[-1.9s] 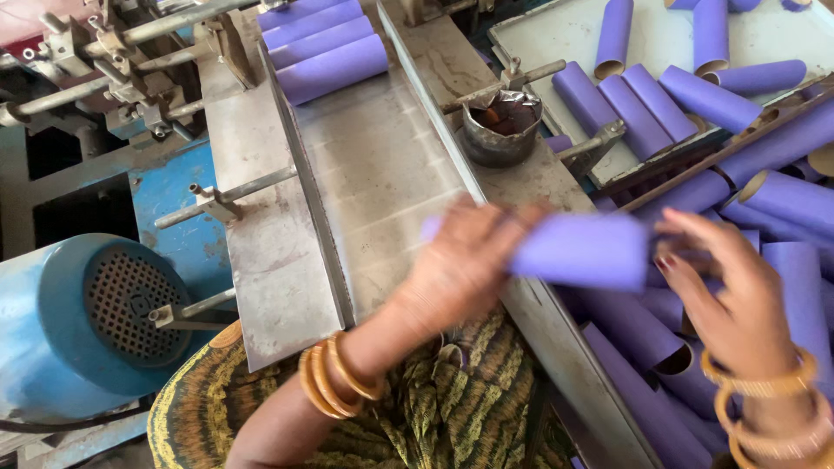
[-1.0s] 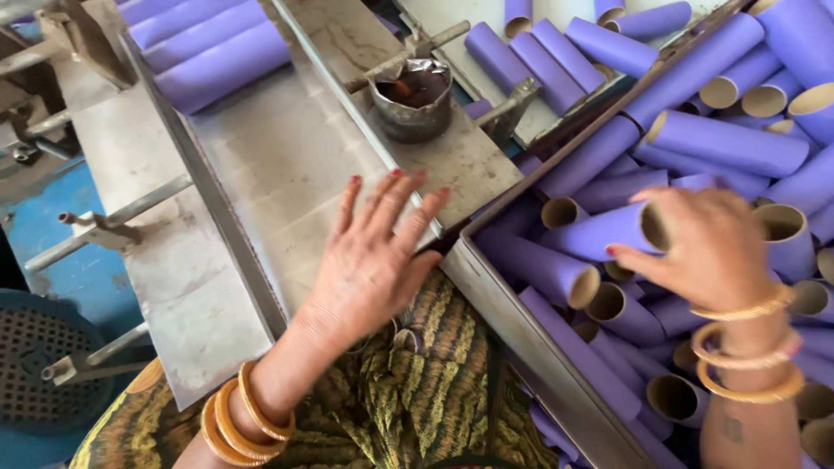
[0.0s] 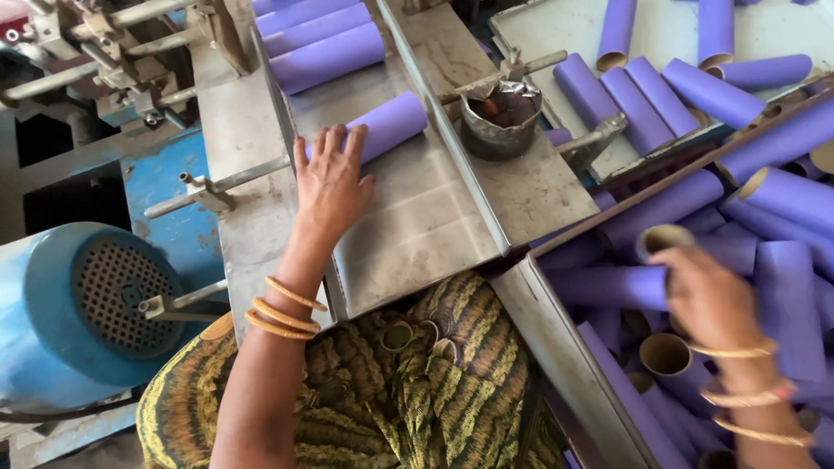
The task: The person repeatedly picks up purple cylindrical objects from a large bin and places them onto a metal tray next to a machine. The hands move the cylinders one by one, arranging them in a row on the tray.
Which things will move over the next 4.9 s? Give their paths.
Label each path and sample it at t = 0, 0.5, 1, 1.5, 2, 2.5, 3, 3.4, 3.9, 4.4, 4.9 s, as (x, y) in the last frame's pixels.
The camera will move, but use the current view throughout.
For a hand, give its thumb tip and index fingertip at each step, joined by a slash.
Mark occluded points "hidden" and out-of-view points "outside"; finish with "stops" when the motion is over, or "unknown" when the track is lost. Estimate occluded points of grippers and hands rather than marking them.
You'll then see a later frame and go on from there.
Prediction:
purple cardboard tube: (365, 135) (315, 75) (315, 75) (315, 75) (315, 75) hidden hidden hidden hidden hidden hidden
purple cardboard tube: (691, 250) (530, 196) (371, 143) (334, 49) (334, 49) (334, 49) (334, 49) hidden hidden hidden hidden
purple cardboard tube: (606, 287) (496, 236) (383, 184) (343, 93) (356, 69) (356, 69) (356, 69) (356, 69) hidden hidden hidden
purple cardboard tube: (684, 375) (684, 375) (678, 369) (675, 365) (705, 303) (386, 161) (371, 143) (325, 70) stops
purple cardboard tube: hidden hidden hidden hidden hidden hidden (722, 307) (826, 288) (453, 195) (374, 121) (358, 116)
purple cardboard tube: hidden hidden hidden hidden hidden hidden (653, 289) (653, 289) (653, 289) (638, 279) (671, 265)
left hand: (369, 180)/(359, 125) (391, 185)/(367, 130) (394, 218)/(387, 143) (383, 177)/(374, 118) (540, 320)/(569, 229) (370, 205)/(360, 141) (355, 184)/(337, 141) (476, 257)/(481, 182) (416, 217)/(425, 167) (338, 178)/(330, 139) (345, 166)/(330, 132)

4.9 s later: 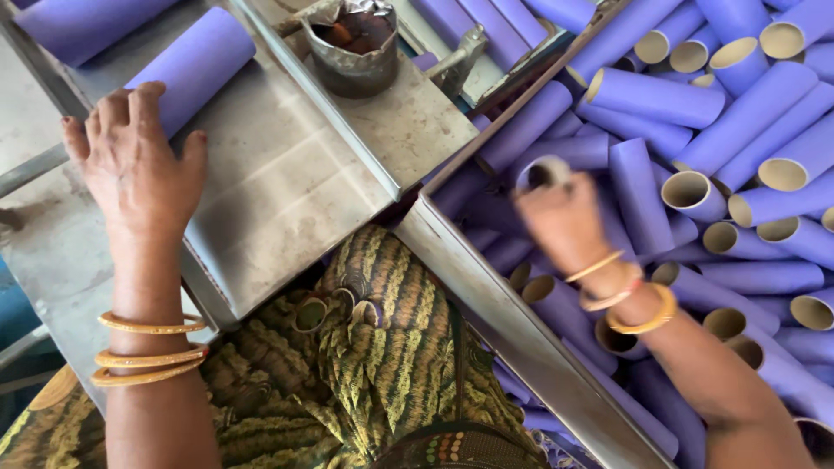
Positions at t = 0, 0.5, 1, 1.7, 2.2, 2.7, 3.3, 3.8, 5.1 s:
purple cardboard tube: (180, 78) (163, 38) (163, 38) (163, 38) (163, 38) hidden hidden hidden hidden
purple cardboard tube: (545, 182) (499, 38) (207, 96) (185, 30) (185, 30) (185, 30) hidden hidden hidden
purple cardboard tube: hidden (492, 124) (244, 138) (159, 23) (159, 23) (159, 23) (159, 23) (159, 23) hidden
purple cardboard tube: (641, 195) (641, 195) (641, 195) (656, 185) (372, 149) (194, 76) (179, 55) stops
purple cardboard tube: hidden hidden hidden hidden hidden (559, 201) (417, 199) (202, 95) (108, 2)
purple cardboard tube: hidden hidden hidden hidden hidden hidden hidden (543, 196) (137, 16)
left hand: (189, 148)/(152, 106) (213, 126)/(166, 85) (255, 172)/(199, 96) (287, 167)/(254, 93) (337, 204)/(330, 122) (214, 160)/(174, 90) (382, 230)/(390, 157) (203, 167)/(155, 109) (176, 138)/(126, 95)
right hand: (545, 207)/(528, 191) (564, 109)/(564, 98) (397, 122)/(388, 80) (625, 178)/(660, 125) (554, 195)/(538, 150) (606, 189)/(595, 175) (589, 189)/(563, 153) (596, 190)/(581, 176) (591, 104)/(600, 82)

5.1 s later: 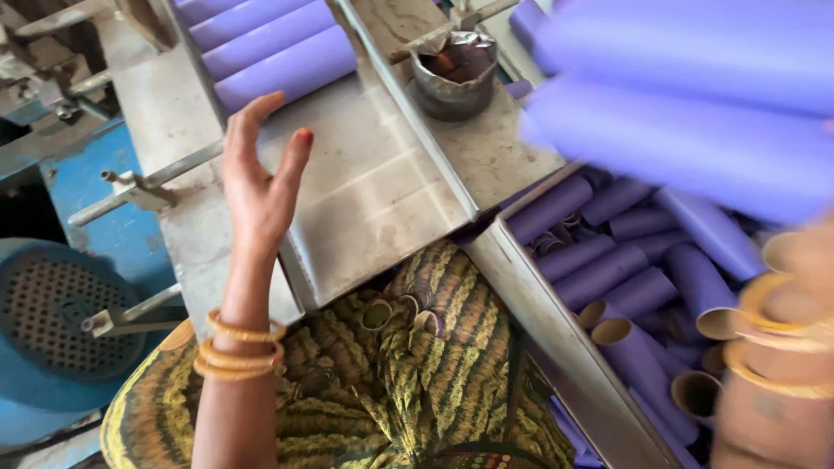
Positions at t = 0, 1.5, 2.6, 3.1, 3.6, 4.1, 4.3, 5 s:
purple cardboard tube: (691, 50) (376, 49) (376, 49) hidden hidden hidden hidden hidden
purple cardboard tube: (678, 150) (380, 87) stops
purple cardboard tube: hidden (728, 193) (341, 102) (354, 101) stops
purple cardboard tube: hidden hidden (760, 155) (623, 311) (530, 305) (828, 303) (742, 294) (336, 134)
small cardboard ring: hidden hidden hidden (455, 332) (446, 234) (341, 226) (444, 374) (460, 380)
left hand: (309, 138)/(279, 98) (419, 216)/(413, 137) (370, 187)/(352, 128) (556, 400)/(543, 277) (484, 232)/(476, 229) (397, 239)/(393, 233) (489, 400)/(498, 279) (332, 173)/(315, 111)
right hand: (723, 152)/(738, 132) (718, 214)/(778, 175) (726, 221)/(792, 177) (585, 374)/(540, 280) (549, 354)/(525, 271) (715, 261)/(750, 232) (640, 280)/(662, 232) (551, 282)/(557, 248)

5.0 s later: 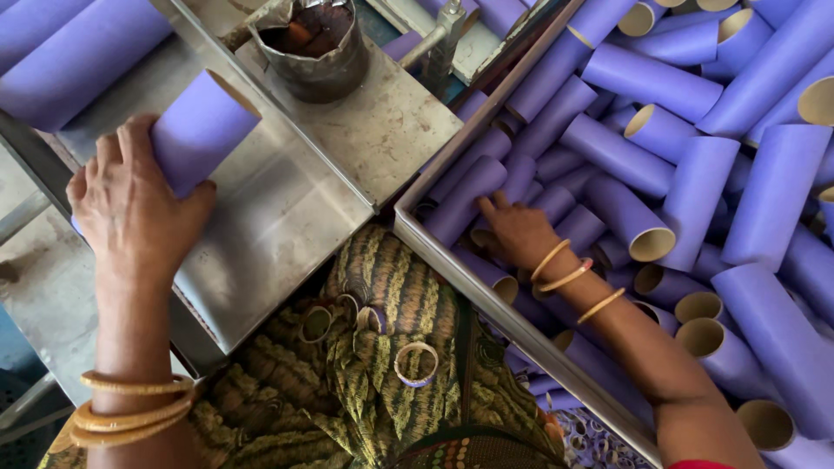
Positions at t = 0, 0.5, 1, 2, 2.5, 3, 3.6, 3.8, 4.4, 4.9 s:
purple cardboard tube: (176, 150) (102, 98) (102, 98) (102, 98) hidden hidden hidden hidden hidden hidden
purple cardboard tube: (506, 195) (663, 137) (276, 142) (69, 57) (69, 57) hidden hidden hidden hidden hidden
purple cardboard tube: hidden hidden hidden (157, 123) (120, 125) outside hidden hidden hidden hidden
purple cardboard tube: hidden hidden hidden hidden (509, 152) (553, 31) (196, 170) (155, 121) (83, 133) hidden
purple cardboard tube: hidden hidden hidden hidden hidden (544, 155) (215, 225) (221, 165) (223, 140) outside
purple cardboard tube: hidden hidden hidden hidden hidden hidden hidden hidden (521, 218) (557, 154)
left hand: (203, 190)/(152, 125) (350, 232)/(294, 135) (260, 190)/(222, 127) (178, 171)/(112, 125) (149, 166)/(97, 134) (140, 157)/(72, 123) (214, 245)/(118, 153) (154, 197)/(67, 117) (232, 203)/(158, 133) (251, 207)/(130, 120)
right hand: (484, 238)/(482, 202) (741, 133)/(730, 125) (532, 151)/(532, 130) (506, 170)/(515, 145) (543, 166)/(543, 149) (659, 106)/(706, 42) (291, 179)/(249, 98) (423, 169)/(402, 94) (579, 238)/(573, 189) (609, 228)/(720, 122)

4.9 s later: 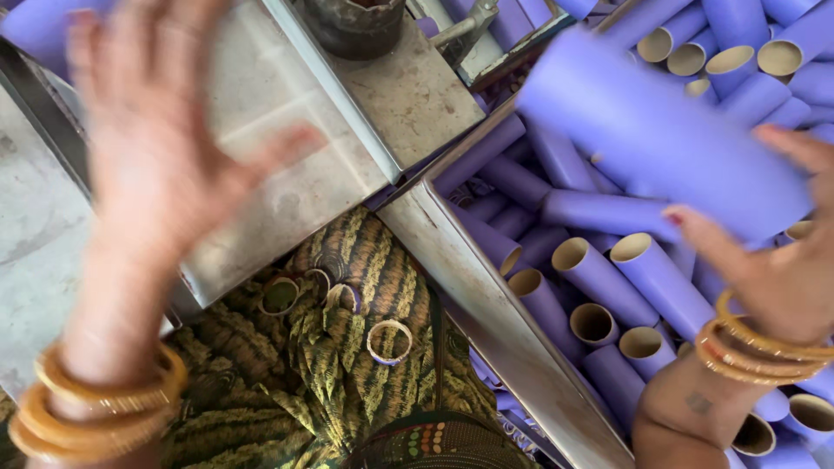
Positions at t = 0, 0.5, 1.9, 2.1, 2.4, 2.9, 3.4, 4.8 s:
purple cardboard tube: (665, 137) (222, 102) outside outside outside stops
purple cardboard tube: hidden hidden (641, 95) (515, 91) (268, 82) (114, 10) outside outside
purple cardboard tube: hidden hidden (645, 151) (533, 152) (314, 154) (167, 64) (156, 50) (128, 38)
left hand: (301, 141)/(215, 7) (238, 140)/(228, 64) (188, 79)/(108, 10) (174, 59)/(105, 6) (162, 70)/(116, 8) (225, 109)/(160, 12) (216, 89)/(152, 4) (156, 91)/(121, 5)
right hand: (651, 217)/(750, 147) (535, 241)/(522, 179) (681, 158)/(661, 148) unknown

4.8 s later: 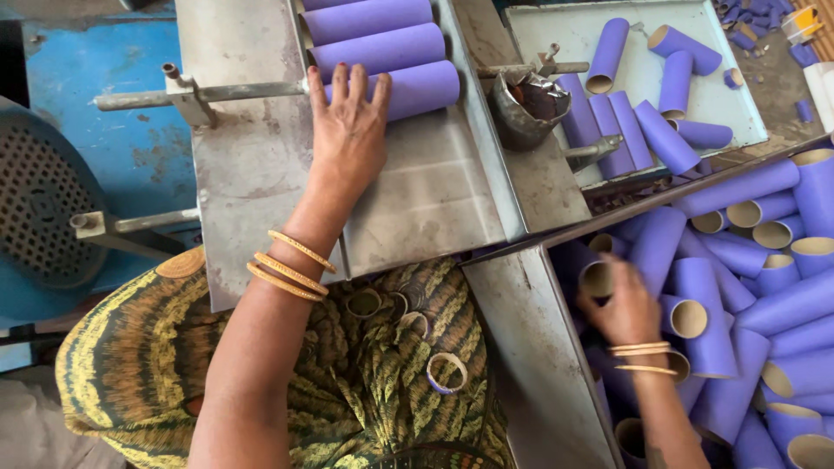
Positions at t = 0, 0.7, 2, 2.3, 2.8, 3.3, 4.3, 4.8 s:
purple cardboard tube: (391, 92) (364, 17) (364, 17) (364, 17) (364, 17) hidden hidden hidden
purple cardboard tube: (586, 270) (549, 222) (372, 55) (372, 55) (372, 55) (372, 55) hidden hidden
purple cardboard tube: hidden hidden (533, 227) (404, 103) (388, 85) (369, 43) (369, 43) hidden
purple cardboard tube: hidden hidden (597, 311) (597, 311) (606, 302) (544, 238) (378, 68) (389, 51)
purple cardboard tube: hidden hidden hidden (636, 309) (661, 307) (584, 251) (389, 109) (396, 89)
left hand: (370, 125)/(382, 71) (504, 231)/(544, 186) (485, 240)/(521, 185) (372, 133)/(383, 74) (384, 123)/(380, 69) (400, 105)/(381, 63) (393, 146)/(385, 69) (426, 157)/(420, 76)
right hand: (584, 292)/(611, 253) (643, 315)/(690, 260) (645, 289)/(656, 260) (609, 332)/(629, 292) (644, 333)/(642, 298) unknown

